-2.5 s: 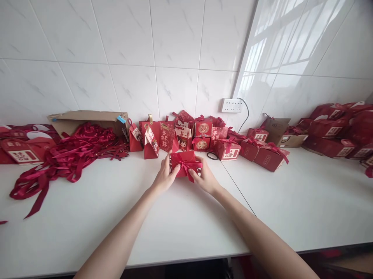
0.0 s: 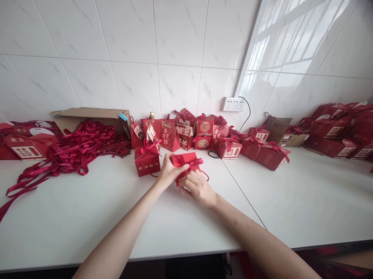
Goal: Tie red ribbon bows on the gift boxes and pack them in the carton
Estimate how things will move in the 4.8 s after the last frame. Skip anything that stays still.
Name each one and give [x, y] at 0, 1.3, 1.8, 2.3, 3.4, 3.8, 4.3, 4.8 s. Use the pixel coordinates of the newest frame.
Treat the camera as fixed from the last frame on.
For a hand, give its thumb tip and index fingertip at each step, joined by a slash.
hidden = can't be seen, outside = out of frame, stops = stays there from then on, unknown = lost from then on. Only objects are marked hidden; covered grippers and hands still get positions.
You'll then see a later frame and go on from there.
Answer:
right hand: [180, 184]/[179, 188] [188, 171]/[189, 181] [195, 173]/[200, 179] [177, 184]/[174, 184] [195, 162]/[200, 166] [195, 161]/[199, 165] [194, 163]/[198, 168] [193, 163]/[197, 168]

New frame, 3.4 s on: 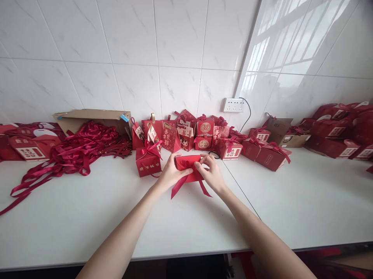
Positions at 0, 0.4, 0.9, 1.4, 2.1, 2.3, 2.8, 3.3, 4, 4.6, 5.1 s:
left hand: [192, 169]/[181, 156] [188, 167]/[177, 151] [183, 163]/[172, 149] [181, 161]/[179, 156] [181, 160]/[178, 167] [179, 161]/[177, 166] [182, 160]/[177, 169] [180, 160]/[174, 163] [186, 162]/[175, 155] stops
right hand: [196, 162]/[200, 167] [195, 161]/[200, 166] [194, 164]/[199, 169] [194, 164]/[198, 168] [196, 159]/[200, 165] [197, 158]/[201, 165] [185, 175]/[182, 168] [193, 173]/[186, 173] [186, 177]/[182, 175] [184, 180]/[180, 180] [198, 165]/[203, 177]

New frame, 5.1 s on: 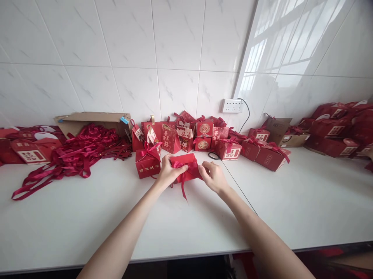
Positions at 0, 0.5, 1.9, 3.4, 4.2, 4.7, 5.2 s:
left hand: [187, 166]/[174, 158] [184, 164]/[171, 157] [184, 164]/[178, 161] [180, 163]/[178, 167] [183, 162]/[182, 153] [185, 165]/[180, 166] [180, 165]/[177, 171]
right hand: [198, 166]/[202, 178] [194, 173]/[200, 184] [194, 163]/[196, 167] [199, 159]/[205, 167] [189, 186]/[200, 150] [193, 186]/[197, 154] [200, 159]/[203, 166]

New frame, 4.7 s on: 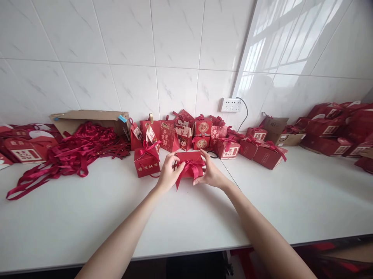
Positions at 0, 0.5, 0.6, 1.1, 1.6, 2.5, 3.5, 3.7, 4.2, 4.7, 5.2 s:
red gift box with ribbon bow: [189, 165] [188, 166] [188, 166] [187, 165] [189, 160] [227, 182] [317, 259] [258, 233] [253, 231] [256, 232] [260, 234]
left hand: [184, 163]/[179, 164] [179, 163]/[176, 169] [179, 163]/[176, 169] [177, 160]/[173, 167] [193, 172]/[191, 176] [175, 159]/[176, 163] [307, 268]/[280, 238] [256, 228]/[240, 208] [245, 197]/[232, 205] [243, 203]/[227, 212] [244, 202]/[228, 210]
right hand: [192, 184]/[196, 152] [199, 157]/[202, 164] [200, 157]/[202, 163] [188, 184]/[194, 152] [188, 176]/[205, 143] [261, 171]/[223, 181] outside/[337, 222] outside/[266, 200] [274, 208]/[286, 236] [275, 206]/[269, 214] [272, 229]/[286, 250]

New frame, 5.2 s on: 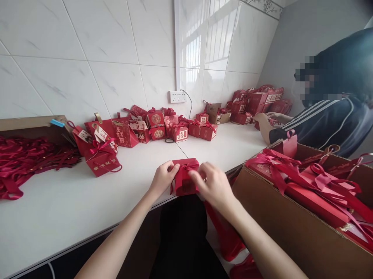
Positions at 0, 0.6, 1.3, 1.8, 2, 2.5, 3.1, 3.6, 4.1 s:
red gift box with ribbon bow: [186, 176] [189, 176] [191, 177] [190, 178] [190, 177] [191, 177] [219, 183] [236, 189] [234, 186]
left hand: [179, 163]/[171, 172] [180, 165]/[185, 167] [188, 170]/[188, 170] [188, 178]/[192, 171] [188, 178]/[191, 171] [182, 167]/[177, 172] [216, 203]/[220, 208] [215, 177]/[213, 147] [222, 188]/[215, 160]
right hand: [187, 169]/[197, 177] [183, 182]/[190, 199] [193, 194]/[199, 217] [201, 186]/[204, 200] [205, 193]/[207, 205] [193, 189]/[194, 156] [218, 190]/[242, 162] [237, 198]/[268, 171] [230, 198]/[263, 158]

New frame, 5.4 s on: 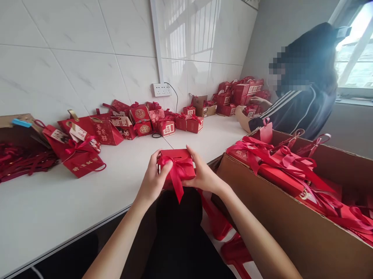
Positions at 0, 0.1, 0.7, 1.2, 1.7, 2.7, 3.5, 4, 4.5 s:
red gift box with ribbon bow: [177, 167] [170, 170] stops
left hand: [171, 159]/[163, 150] [163, 160]/[161, 156] [159, 158]/[155, 168] [161, 162]/[151, 173] stops
right hand: [178, 183]/[185, 143] [173, 184]/[177, 148] [173, 157]/[181, 167] [178, 155]/[183, 165] [180, 156]/[185, 156] [170, 186]/[170, 192] [190, 173]/[189, 185] [186, 178]/[196, 189] [164, 175]/[158, 174]

